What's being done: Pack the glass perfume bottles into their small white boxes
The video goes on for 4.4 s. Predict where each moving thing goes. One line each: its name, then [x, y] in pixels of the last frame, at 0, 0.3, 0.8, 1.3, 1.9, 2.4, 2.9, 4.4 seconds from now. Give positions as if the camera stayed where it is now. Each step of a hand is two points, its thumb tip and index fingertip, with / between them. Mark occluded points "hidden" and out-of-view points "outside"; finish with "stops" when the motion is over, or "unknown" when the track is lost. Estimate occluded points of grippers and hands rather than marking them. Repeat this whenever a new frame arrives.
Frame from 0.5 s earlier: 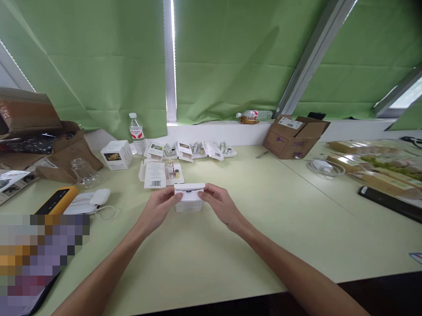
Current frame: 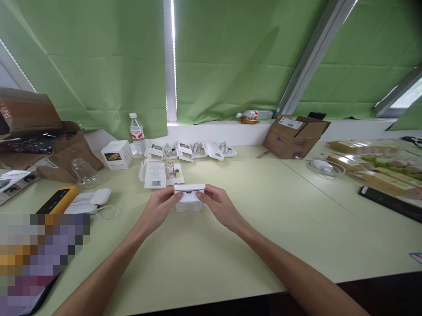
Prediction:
left hand: [182, 193]/[188, 192] [182, 191]/[188, 192] [182, 192]/[188, 192] [182, 192]/[187, 197] [181, 191]/[187, 195] [180, 191]/[183, 183] stops
right hand: [199, 193]/[191, 191] [200, 191]/[193, 194] [200, 191]/[192, 193] [200, 190]/[197, 199] [201, 190]/[194, 193] [202, 190]/[195, 184] stops

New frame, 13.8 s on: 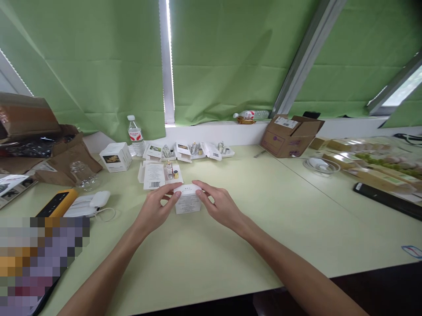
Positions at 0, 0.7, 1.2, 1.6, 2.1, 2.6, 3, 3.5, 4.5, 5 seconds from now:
left hand: [180, 194]/[183, 186] [181, 195]/[184, 186] [181, 194]/[184, 186] [180, 191]/[183, 185] [181, 191]/[183, 198] [181, 191]/[183, 199] [181, 191]/[183, 199] [182, 192]/[183, 201] [186, 197]/[188, 180] [186, 196]/[188, 182]
right hand: [200, 192]/[192, 183] [199, 193]/[192, 182] [199, 192]/[193, 183] [198, 189]/[193, 187] [197, 190]/[191, 189] [198, 190]/[191, 190] [197, 194]/[194, 177] [195, 198]/[189, 183] [185, 213]/[189, 179] [186, 212]/[186, 184]

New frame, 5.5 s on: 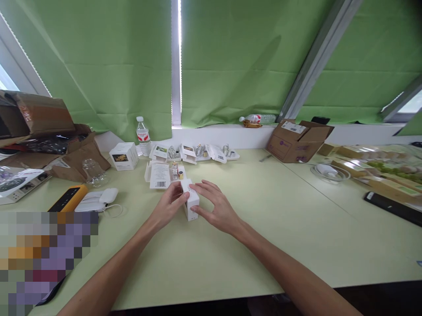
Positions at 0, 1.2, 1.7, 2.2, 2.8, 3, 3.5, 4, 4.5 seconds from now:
right hand: [194, 209]/[191, 187] [198, 203]/[193, 185] [199, 201]/[194, 184] [200, 199]/[195, 184] [200, 198]/[197, 183] [201, 198]/[198, 183] [200, 199]/[200, 187] [201, 198]/[202, 189] [198, 203]/[202, 205]

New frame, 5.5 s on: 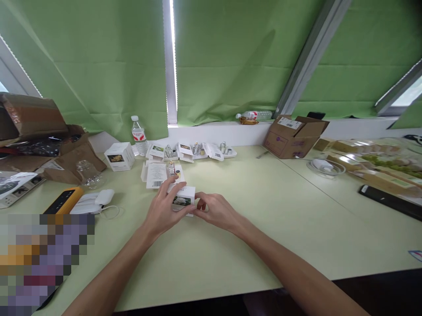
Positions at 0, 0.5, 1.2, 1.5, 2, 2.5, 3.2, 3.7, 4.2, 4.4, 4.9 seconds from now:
small white perfume box with flower picture: [184, 199] [179, 200] [158, 196] [145, 193] [134, 190] [130, 182] [130, 178] [126, 172] [122, 168] [121, 167] [120, 164]
left hand: [191, 205]/[187, 186] [185, 200]/[185, 187] [160, 194]/[159, 188] [149, 195]/[146, 186] [136, 193]/[133, 179] [137, 182]/[130, 169] [139, 182]/[125, 168] [136, 181]/[120, 162] [133, 175]/[116, 158] [131, 174]/[115, 158] [133, 167]/[115, 155]
right hand: [191, 211]/[193, 203] [190, 215]/[187, 207] [193, 210]/[188, 206] [193, 210]/[189, 208] [194, 210]/[190, 209] [194, 208]/[189, 207] [194, 209]/[189, 208] [194, 211]/[189, 210] [193, 213]/[189, 212] stops

